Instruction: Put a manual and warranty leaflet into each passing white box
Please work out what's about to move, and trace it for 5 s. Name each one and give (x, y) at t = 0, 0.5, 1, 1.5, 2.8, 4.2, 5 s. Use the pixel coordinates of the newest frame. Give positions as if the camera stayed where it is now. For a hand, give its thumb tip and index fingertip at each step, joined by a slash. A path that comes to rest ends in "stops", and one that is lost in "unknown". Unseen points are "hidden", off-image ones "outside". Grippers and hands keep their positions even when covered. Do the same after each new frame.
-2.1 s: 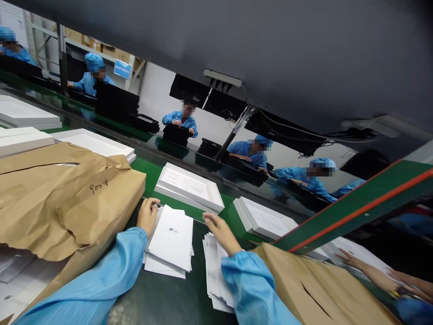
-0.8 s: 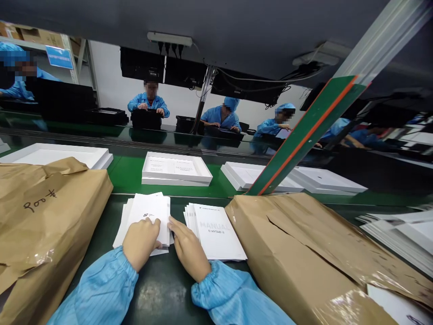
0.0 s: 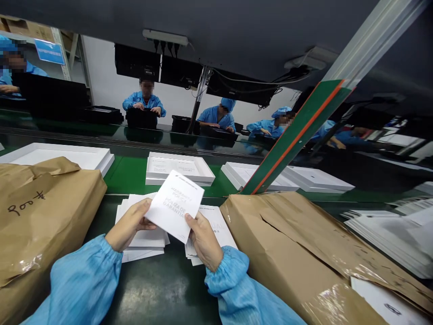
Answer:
white warranty leaflet: (175, 205) (154, 200) (154, 202) (149, 207) (150, 197) (150, 198) (140, 181)
white manual booklet: (217, 227) (207, 230) (210, 229) (160, 193) (172, 199) (168, 200) (178, 196)
left hand: (155, 202)/(162, 201) (144, 201)/(148, 195) (144, 202)/(148, 195) (144, 201)/(147, 191) (156, 208)/(159, 202) (154, 210)/(156, 201) (130, 192)/(130, 193)
right hand: (186, 214)/(181, 204) (211, 258)/(210, 232) (220, 256)/(214, 255) (175, 211)/(165, 204) (179, 209)/(175, 210) (179, 210)/(175, 211) (184, 206)/(181, 209)

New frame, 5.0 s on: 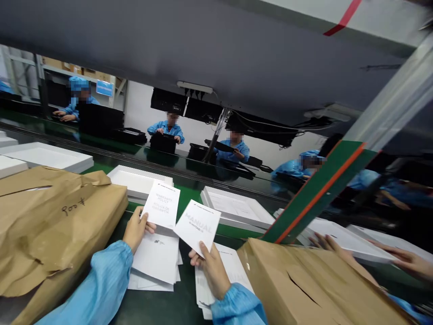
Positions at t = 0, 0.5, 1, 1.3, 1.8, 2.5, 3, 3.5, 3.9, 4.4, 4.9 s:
white warranty leaflet: (162, 204) (139, 189) (120, 177) (125, 179) (136, 185) stops
white manual booklet: (198, 227) (190, 229) (186, 227) (182, 229) (177, 192) (168, 189) (174, 191) stops
white warranty leaflet: (157, 253) (157, 253) (157, 253) (157, 253) (157, 253) (157, 253) (153, 242) (157, 222) (181, 222) (166, 230) (167, 232)
white manual booklet: (231, 268) (231, 268) (231, 268) (231, 268) (231, 268) (231, 268) (231, 268) (231, 268) (231, 268) (219, 272) (214, 233)
right hand: (200, 239)/(195, 242) (198, 239)/(194, 241) (196, 238)/(193, 242) (196, 239)/(194, 237) (195, 200)/(194, 197) (186, 196)/(186, 192) (181, 199)/(179, 204) (194, 223)/(190, 215) (188, 248)/(185, 250) (232, 321)/(223, 280) (232, 255)/(227, 247)

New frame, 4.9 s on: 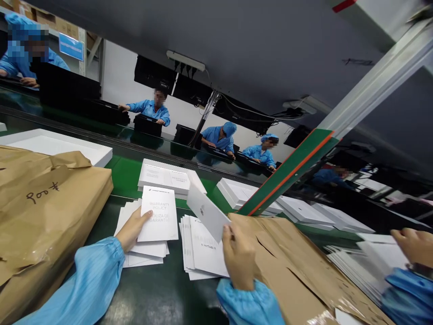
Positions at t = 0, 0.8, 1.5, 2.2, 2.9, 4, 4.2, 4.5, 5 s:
white warranty leaflet: (158, 214) (152, 206) (156, 209) (151, 219) (159, 209) stops
white manual booklet: (207, 213) (175, 211) (179, 210) (174, 217) (178, 212) stops
left hand: (153, 210)/(155, 201) (157, 214)/(159, 203) (165, 219)/(164, 210) (153, 208)/(153, 198) (163, 222)/(168, 216) stops
right hand: (219, 229)/(214, 224) (179, 223)/(172, 224) (182, 223)/(178, 227) (181, 230)/(178, 235) (183, 224)/(181, 227) stops

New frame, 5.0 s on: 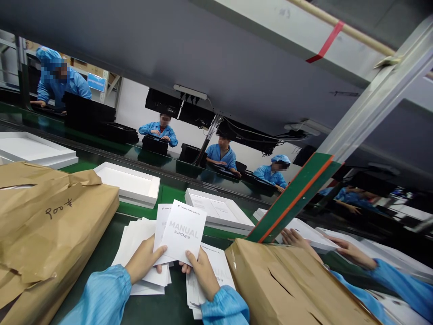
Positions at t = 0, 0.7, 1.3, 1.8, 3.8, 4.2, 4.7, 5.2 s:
white warranty leaflet: (162, 228) (162, 229) (163, 229) (175, 225) (150, 183) (153, 185) stops
white manual booklet: (182, 233) (183, 233) (183, 234) (197, 229) (194, 228) (194, 230) (194, 200) (182, 199)
left hand: (166, 244)/(170, 238) (166, 244)/(169, 239) (167, 244)/(170, 239) (164, 239)/(164, 236) (136, 176)/(127, 171) (146, 192)/(145, 187) (156, 246)/(157, 222) (160, 288)/(168, 251)
right hand: (186, 247)/(184, 250) (186, 247)/(184, 251) (186, 247)/(184, 250) (192, 243)/(188, 246) (190, 242)/(184, 247) (190, 242)/(192, 238) (203, 206)/(203, 206) (192, 199)/(190, 200)

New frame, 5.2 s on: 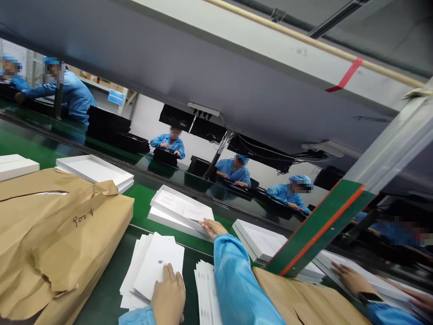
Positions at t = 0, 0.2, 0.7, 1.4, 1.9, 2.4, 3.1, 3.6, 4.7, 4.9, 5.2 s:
white manual booklet: (196, 217) (197, 215) (240, 232) stops
white warranty leaflet: (160, 265) (160, 265) (169, 244) (175, 253) (176, 255) (165, 245) (167, 242) stops
white manual booklet: (245, 300) (245, 300) (245, 300) (245, 300) (235, 300) (198, 250) (197, 250) stops
left hand: (172, 316)/(179, 272) (171, 314)/(179, 273) (169, 246)/(169, 254) (170, 248)/(172, 240) (171, 248)/(172, 241) (174, 248)/(173, 233) (175, 257)/(176, 247) stops
right hand: (204, 216)/(202, 217) (205, 217)/(204, 217) (206, 251)/(203, 245) (225, 298)/(220, 284) outside (183, 276)/(176, 267) (192, 266)/(183, 269) (195, 265)/(187, 266) (195, 265)/(189, 269) stops

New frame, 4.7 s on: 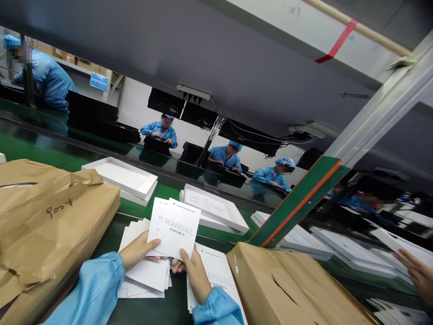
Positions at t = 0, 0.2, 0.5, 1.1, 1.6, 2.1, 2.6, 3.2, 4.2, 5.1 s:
white warranty leaflet: (156, 225) (156, 225) (155, 225) (155, 225) (156, 225) (155, 225) (156, 224) (154, 206) (129, 197) (142, 188)
white manual booklet: (178, 230) (178, 230) (178, 230) (178, 230) (179, 230) (178, 230) (178, 230) (191, 224) (185, 193) (195, 208)
left hand: (162, 237)/(165, 232) (162, 237)/(166, 233) (162, 237)/(167, 232) (162, 237)/(166, 232) (162, 238)/(165, 232) (163, 237)/(166, 232) (163, 237)/(165, 232) (148, 220)/(148, 219) (124, 212)/(126, 213) (151, 191)/(152, 194)
right hand: (182, 245)/(177, 249) (182, 245)/(177, 249) (181, 245)/(177, 250) (181, 245)/(177, 249) (181, 246)/(177, 249) (182, 245)/(177, 249) (181, 245)/(177, 250) (192, 241)/(188, 243) (194, 207)/(192, 204) (198, 222)/(196, 224)

